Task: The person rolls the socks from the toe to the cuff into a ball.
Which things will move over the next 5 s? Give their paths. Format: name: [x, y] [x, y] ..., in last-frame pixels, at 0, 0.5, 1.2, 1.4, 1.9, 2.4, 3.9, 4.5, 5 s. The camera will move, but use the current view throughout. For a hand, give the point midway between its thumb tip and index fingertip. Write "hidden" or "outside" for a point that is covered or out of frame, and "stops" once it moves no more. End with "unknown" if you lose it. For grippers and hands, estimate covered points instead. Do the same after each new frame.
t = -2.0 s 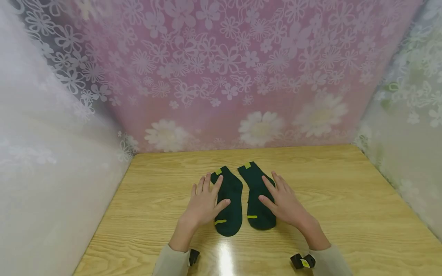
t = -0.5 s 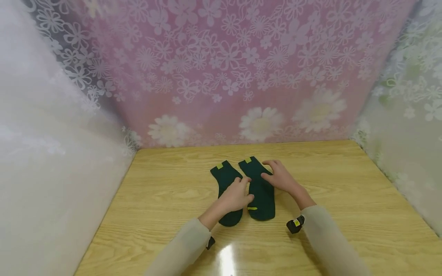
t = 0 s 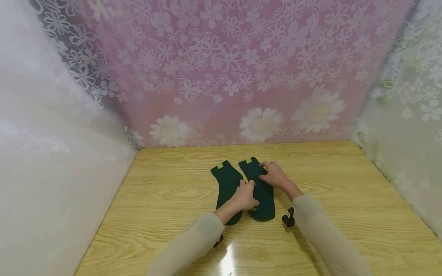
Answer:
dark green sock with yellow tab: [261, 189] [261, 192] [264, 191] [264, 189] [258, 179] [246, 179] [230, 183] stops
left hand: [262, 194] [262, 198] [263, 193] [263, 194] [259, 186] [247, 188] [231, 193] [229, 197] [228, 200]
right hand: [264, 171] [266, 174] [267, 174] [267, 172] [261, 160] [249, 160] [235, 166] [236, 167] [237, 169]

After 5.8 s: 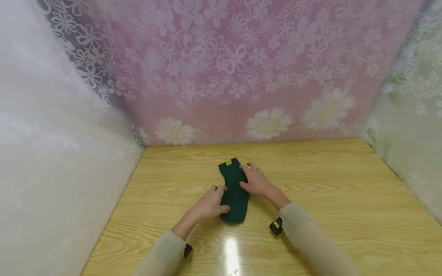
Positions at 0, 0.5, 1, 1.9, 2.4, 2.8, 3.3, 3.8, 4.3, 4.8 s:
left hand: [234, 199] [231, 216] [230, 218] [228, 218] [230, 214] [233, 217] [236, 218] [236, 216] [237, 214] [234, 218]
right hand: [244, 174] [241, 196] [245, 219] [243, 224] [240, 221] stops

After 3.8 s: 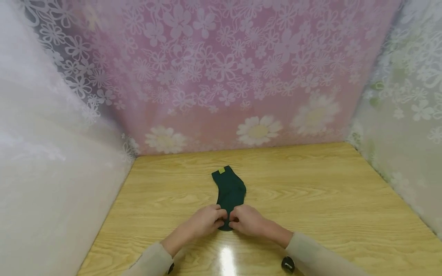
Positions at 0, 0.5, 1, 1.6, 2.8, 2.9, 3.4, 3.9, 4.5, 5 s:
dark green sock with yellow tab: hidden hidden [224, 222] [225, 221] [227, 220] [227, 220] [227, 217] [228, 216] [229, 214] [227, 212]
left hand: [229, 222] [230, 220] [227, 224] [231, 221] [227, 219] [228, 218] [228, 213] [228, 213] [230, 215] [230, 211]
right hand: [235, 225] [234, 227] [234, 225] [236, 222] [238, 220] [238, 219] [236, 216] stops

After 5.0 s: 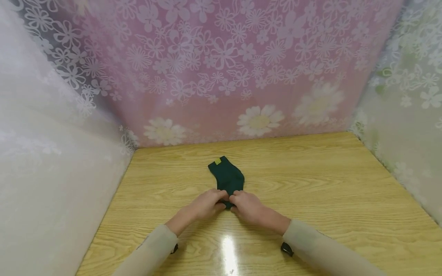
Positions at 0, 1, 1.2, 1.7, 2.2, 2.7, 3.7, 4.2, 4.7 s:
dark green sock with yellow tab: [228, 205] [229, 201] [228, 200] [229, 199] [229, 198] stops
left hand: [231, 204] [229, 200] [230, 199] [230, 198] [231, 199] [232, 197] [231, 196] stops
right hand: [236, 207] [236, 202] [236, 200] [237, 200] [237, 197] stops

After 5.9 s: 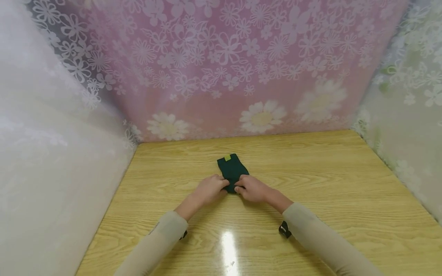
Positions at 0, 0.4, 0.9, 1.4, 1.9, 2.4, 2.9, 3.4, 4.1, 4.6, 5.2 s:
left hand: [232, 190] [234, 187] [233, 186] [234, 186] [235, 185] [235, 185] [236, 184] stops

